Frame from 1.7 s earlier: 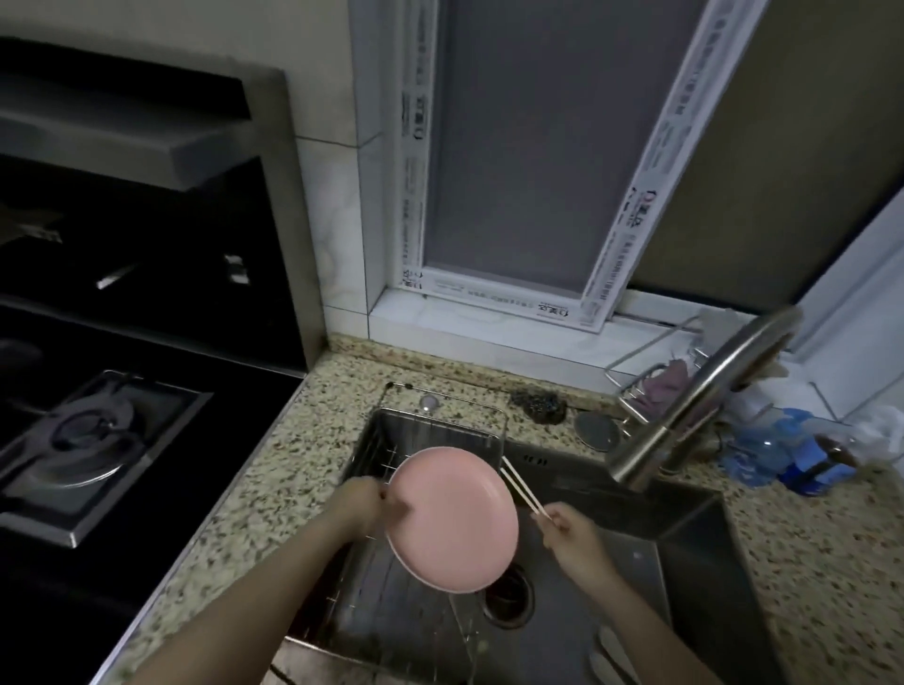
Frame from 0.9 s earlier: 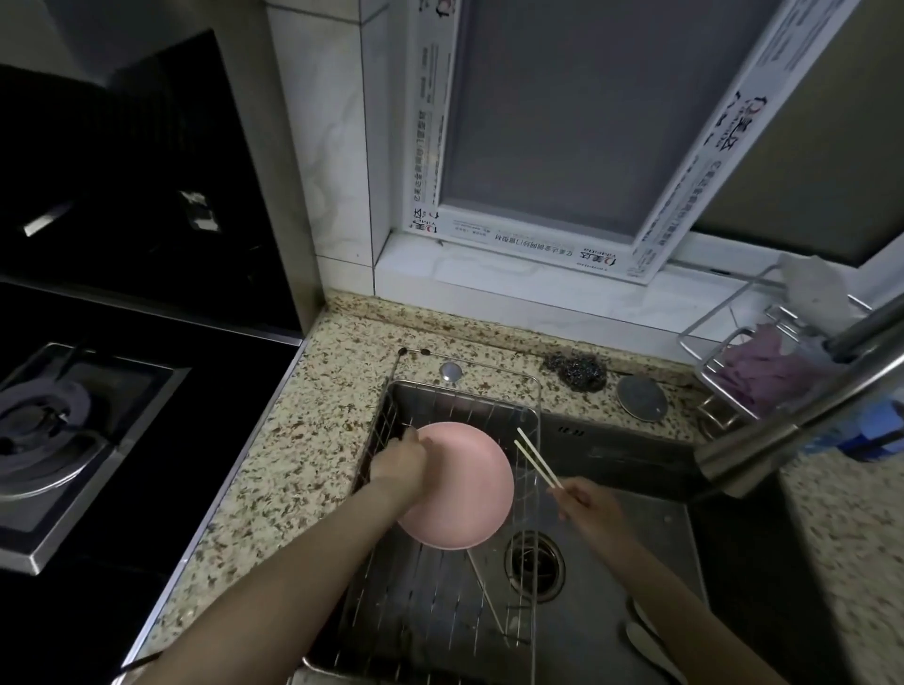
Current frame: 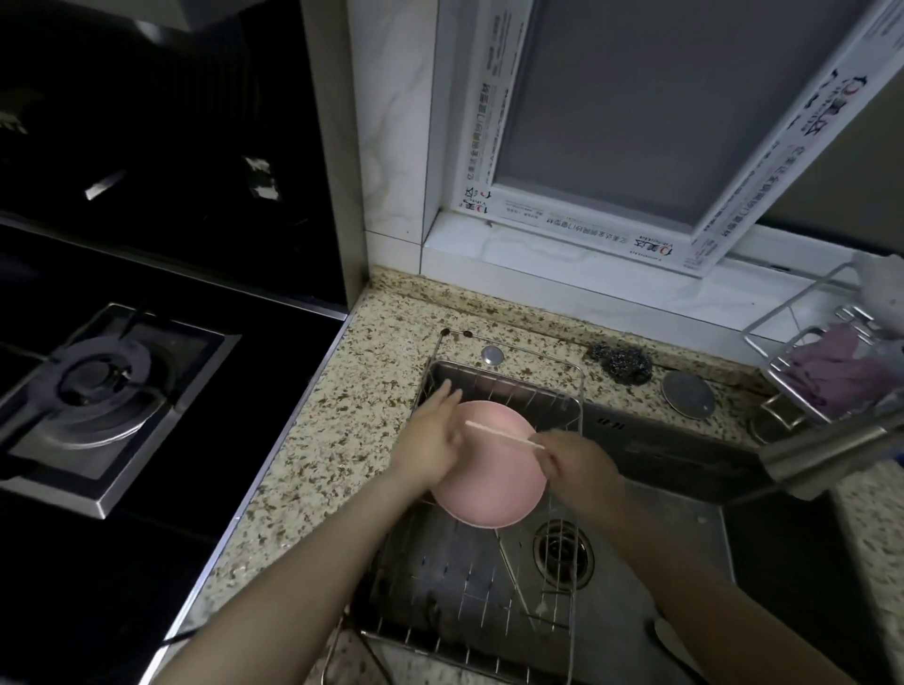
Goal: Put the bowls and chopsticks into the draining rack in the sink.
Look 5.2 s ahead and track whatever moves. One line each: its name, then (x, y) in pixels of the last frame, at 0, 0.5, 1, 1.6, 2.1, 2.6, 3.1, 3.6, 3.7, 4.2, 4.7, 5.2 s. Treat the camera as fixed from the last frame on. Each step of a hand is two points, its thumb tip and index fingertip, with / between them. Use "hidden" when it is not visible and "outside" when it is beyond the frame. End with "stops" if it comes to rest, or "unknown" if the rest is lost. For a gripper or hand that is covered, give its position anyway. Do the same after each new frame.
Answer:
pair of wooden chopsticks: (525, 441) (497, 459) stops
left hand: (459, 427)/(458, 383) (387, 424)/(385, 382) (456, 430)/(451, 387) (727, 590)/(705, 544) outside outside outside outside outside outside outside outside
right hand: (536, 451)/(525, 448) (508, 457)/(498, 452) (500, 472)/(495, 445) outside outside outside outside outside outside outside outside outside

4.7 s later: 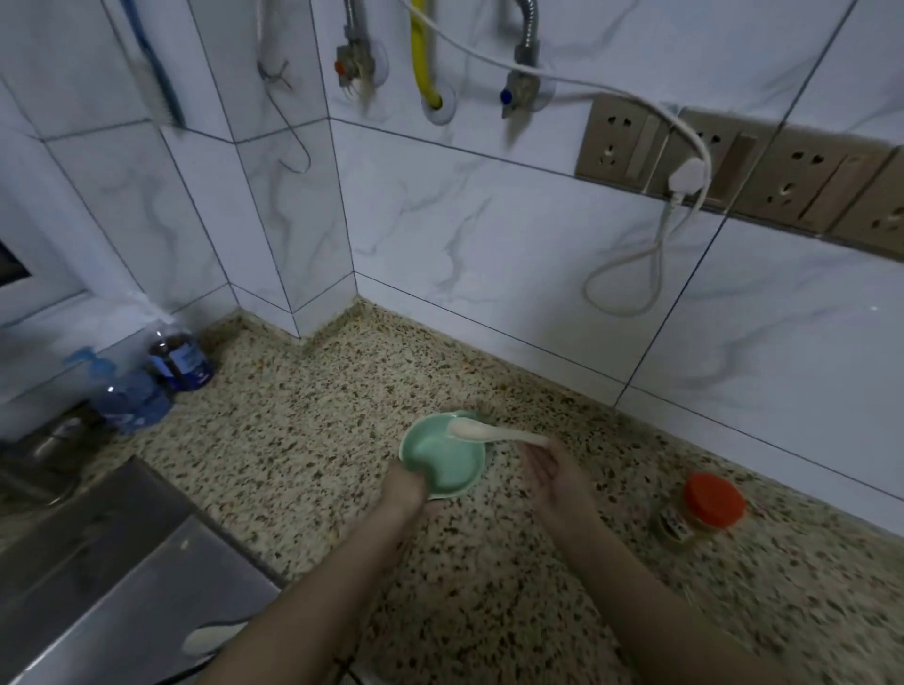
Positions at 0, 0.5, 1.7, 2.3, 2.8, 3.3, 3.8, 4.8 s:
mint green bowl with tab handles: (444, 453) (283, 570) hidden outside hidden hidden outside outside
white soup spoon: (494, 434) (398, 493) outside outside outside stops
left hand: (424, 466)/(428, 466) (252, 608)/(249, 597) unknown
right hand: (544, 439)/(530, 438) (460, 493)/(448, 500) outside outside outside outside outside outside

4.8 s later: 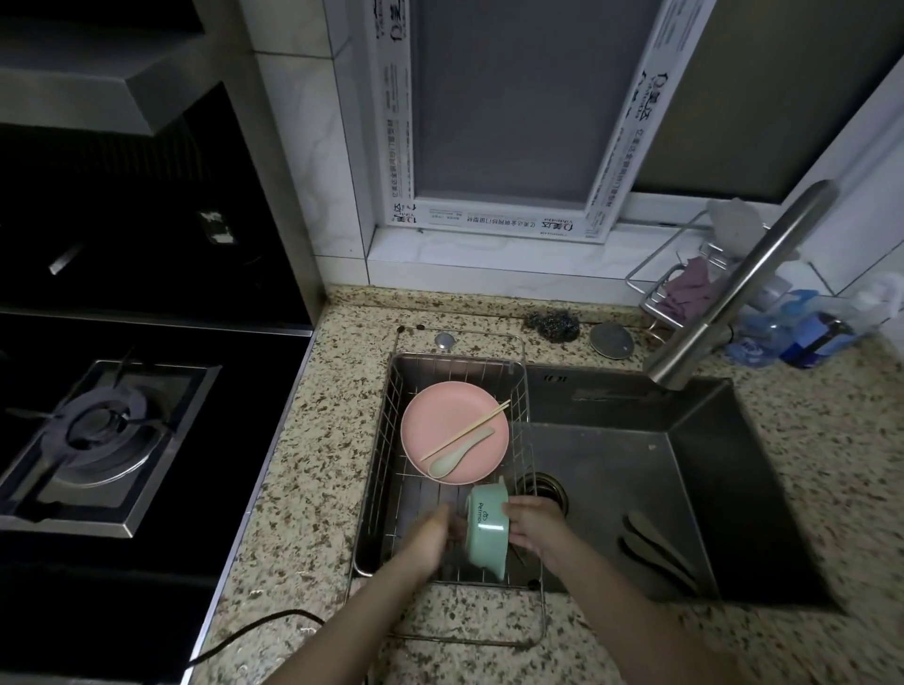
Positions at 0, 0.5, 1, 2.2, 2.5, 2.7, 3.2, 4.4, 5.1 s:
cream bowl: hidden hidden hidden outside outside outside outside (420, 605) (408, 499)
pair of wooden chopsticks: hidden hidden hidden outside outside outside outside (624, 665) (560, 416)
left hand: (444, 506)/(466, 529) (449, 475)/(457, 497) (519, 411)/(531, 432) outside outside outside outside (372, 620)/(378, 600) (369, 469)/(378, 453)
right hand: (503, 514)/(500, 509) (509, 487)/(507, 504) (603, 450)/(592, 446) outside outside outside outside (602, 629)/(603, 657) (548, 401)/(540, 408)

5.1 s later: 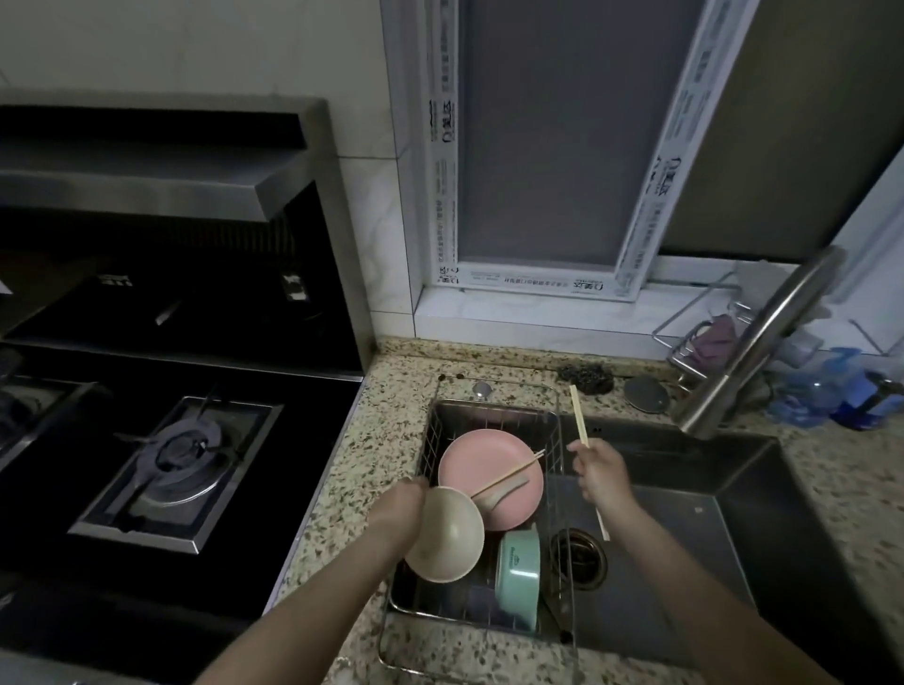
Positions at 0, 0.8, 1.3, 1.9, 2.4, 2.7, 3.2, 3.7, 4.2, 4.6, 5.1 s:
cream bowl: (444, 534) (451, 547) (460, 561) stops
pair of wooden chopsticks: (589, 460) (507, 453) (495, 470) stops
left hand: (409, 503)/(417, 489) (441, 505)/(457, 491) (445, 470)/(452, 463) (486, 438)/(479, 460) outside outside unknown
right hand: (577, 446)/(569, 452) (493, 439)/(497, 449) (491, 458)/(488, 457) (571, 462)/(562, 460) outside unknown

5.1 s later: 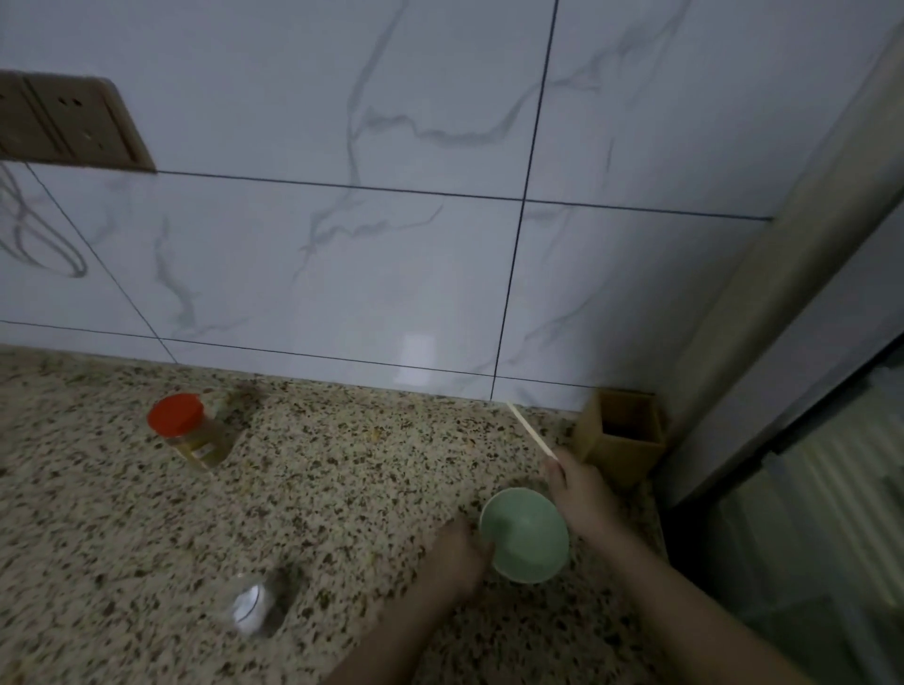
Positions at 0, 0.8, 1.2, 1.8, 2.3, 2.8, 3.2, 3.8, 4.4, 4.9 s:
round light green bowl: (524, 535) (303, 487) outside hidden hidden hidden outside outside stops
pair of wooden chopsticks: (551, 452) (397, 420) (8, 582) outside hidden hidden outside outside hidden hidden
left hand: (496, 529)/(486, 531) (248, 519)/(256, 501) outside unknown
right hand: (548, 458)/(542, 464) (399, 435)/(398, 458) (7, 600)/(4, 617) outside unknown

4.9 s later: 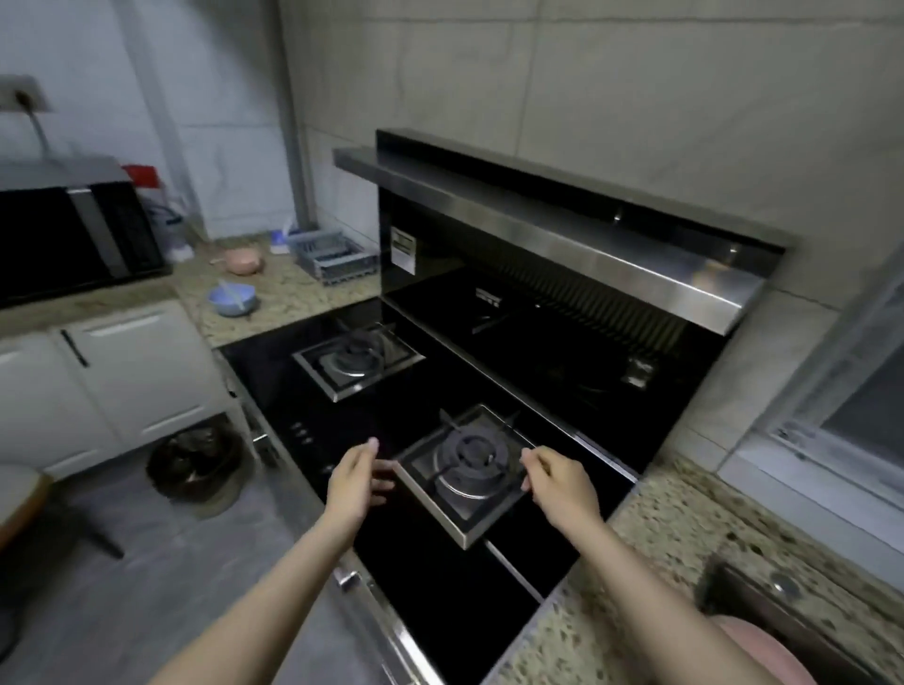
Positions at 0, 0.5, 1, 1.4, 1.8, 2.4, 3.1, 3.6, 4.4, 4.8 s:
blue bowl: (233, 298) (233, 298) (233, 298) (233, 298) (233, 298) (232, 298) (305, 305) (371, 382) (612, 639) outside
pair of wooden chopsticks: (232, 295) (232, 295) (232, 295) (232, 295) (227, 290) (260, 276) (347, 313) (388, 476) outside outside
left hand: (364, 439)/(379, 449) (90, 390)/(144, 395) (23, 318)/(68, 324) (74, 291)/(109, 301) (161, 280)/(169, 285) (213, 297)/(206, 291) (280, 294)/(292, 292) (331, 374)/(348, 372) (568, 603)/(573, 596) (651, 655)/(655, 663)
right hand: (524, 451)/(522, 479) (313, 381)/(307, 399) (225, 318)/(216, 322) (223, 293)/(222, 298) (222, 286)/(222, 287) (244, 272)/(244, 275) (330, 305)/(326, 316) (366, 478)/(345, 472) outside outside

